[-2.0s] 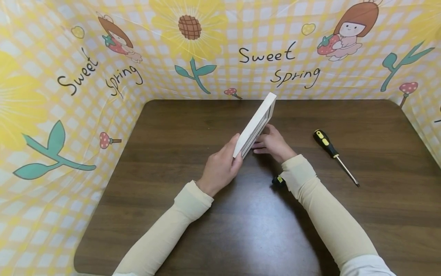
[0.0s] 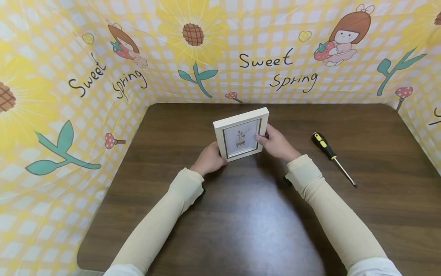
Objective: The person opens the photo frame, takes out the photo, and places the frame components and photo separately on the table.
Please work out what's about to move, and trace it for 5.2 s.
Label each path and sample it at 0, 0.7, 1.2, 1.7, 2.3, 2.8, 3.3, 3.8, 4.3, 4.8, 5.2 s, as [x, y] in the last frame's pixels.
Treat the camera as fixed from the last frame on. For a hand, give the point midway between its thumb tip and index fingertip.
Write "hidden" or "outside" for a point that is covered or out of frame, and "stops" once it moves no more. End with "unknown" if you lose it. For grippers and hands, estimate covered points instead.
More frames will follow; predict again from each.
white picture frame: [241, 136] [246, 136] [258, 139] [260, 146] [259, 152] [258, 151] [259, 151] [261, 149] [261, 150] [262, 147] [262, 144]
photo of a potted plant: [241, 138] [247, 137] [257, 139] [259, 146] [258, 151] stops
clear plastic sheet: [241, 138] [247, 137] [257, 139] [260, 146] [258, 151] [257, 151] [259, 151] [260, 149] [261, 150] [261, 147] [261, 144]
left hand: [219, 155] [225, 159] [231, 154] [235, 162] [234, 155] [231, 143] [232, 144] [235, 144] [235, 143] [235, 139] [234, 139]
right hand: [248, 134] [253, 136] [264, 140] [269, 145] [268, 150] [268, 148] [269, 147] [271, 146] [271, 147] [272, 143] [272, 140]

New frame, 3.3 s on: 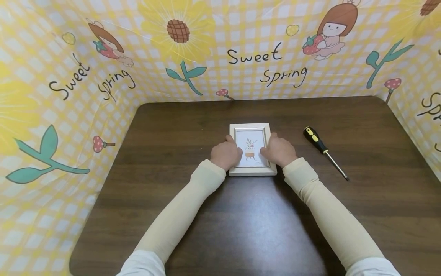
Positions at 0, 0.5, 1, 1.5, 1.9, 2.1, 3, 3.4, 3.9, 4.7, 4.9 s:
white picture frame: [252, 149] [253, 147] [253, 147] [254, 145] [254, 141] [254, 139] [245, 132] [244, 133] [247, 137] stops
clear plastic sheet: [251, 149] [252, 147] [253, 147] [253, 145] [253, 141] [253, 140] [245, 132] [244, 133] [247, 137] stops
left hand: [224, 142] [227, 142] [227, 141] [227, 137] [226, 137] [227, 139] [223, 128] [221, 130] [223, 131] [225, 127] [225, 128]
right hand: [261, 144] [263, 142] [263, 144] [264, 140] [264, 137] [263, 134] [256, 130] [254, 131] stops

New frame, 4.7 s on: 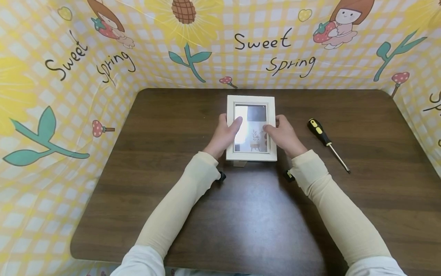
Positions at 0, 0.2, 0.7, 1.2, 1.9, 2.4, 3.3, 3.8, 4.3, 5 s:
white picture frame: [251, 128] [251, 129] [248, 129] [249, 129] [250, 129] [257, 130] [223, 126] [198, 133] [192, 136] [192, 136]
clear plastic sheet: [251, 128] [252, 129] [247, 129] [248, 129] [250, 129] [255, 134] [250, 138] stops
left hand: [229, 117] [229, 118] [225, 118] [226, 115] [228, 122] [233, 120] [198, 115] [176, 121] [168, 126] [169, 128]
right hand: [260, 125] [260, 125] [258, 126] [256, 126] [258, 126] [265, 127] [236, 122] [209, 127] [203, 129] [204, 129]

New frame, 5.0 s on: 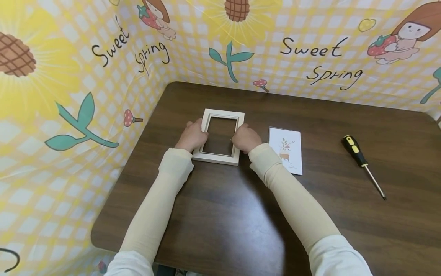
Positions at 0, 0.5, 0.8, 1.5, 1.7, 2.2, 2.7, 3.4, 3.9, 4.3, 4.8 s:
photo of a potted plant: [286, 150] [286, 150] [286, 150] [296, 152] [295, 152] [293, 152] [291, 155] [287, 173] [285, 188] [287, 203] [286, 208]
clear plastic sheet: [286, 150] [286, 150] [286, 150] [298, 152] [297, 152] [295, 151] [293, 155] [289, 174] [289, 188] [291, 204] [291, 208]
brown cardboard backing with stand: [268, 167] [268, 167] [268, 167] [269, 169] [268, 169] [268, 169] [266, 172] [263, 193] [262, 208] [263, 227] [262, 233]
left hand: [198, 126] [206, 119] [237, 118] [264, 131] [266, 133] [267, 133] [267, 135] [266, 152] [266, 165] [267, 181] [268, 185]
right hand: [234, 131] [245, 121] [266, 123] [296, 139] [294, 138] [293, 137] [293, 141] [289, 157] [289, 171] [289, 185] [290, 186]

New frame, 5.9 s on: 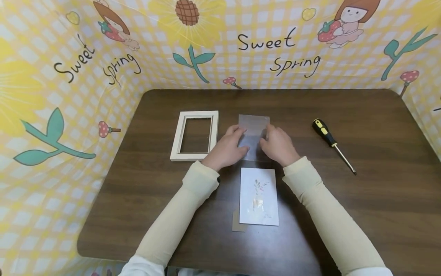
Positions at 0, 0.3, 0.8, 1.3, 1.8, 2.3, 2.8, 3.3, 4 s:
photo of a potted plant: [258, 196] [258, 196] [258, 196] [258, 196] [257, 197] [247, 194] [232, 194] [198, 195] [194, 192]
brown cardboard backing with stand: [238, 223] [238, 223] [238, 223] [238, 223] [236, 222] [260, 206] [258, 194] [252, 194] [250, 192]
left hand: [240, 137] [240, 139] [240, 143] [238, 149] [240, 166] [236, 163] [218, 165] [182, 171] [198, 195]
right hand: [256, 135] [252, 141] [252, 140] [255, 147] [256, 167] [256, 169] [255, 169] [255, 170] [234, 190]

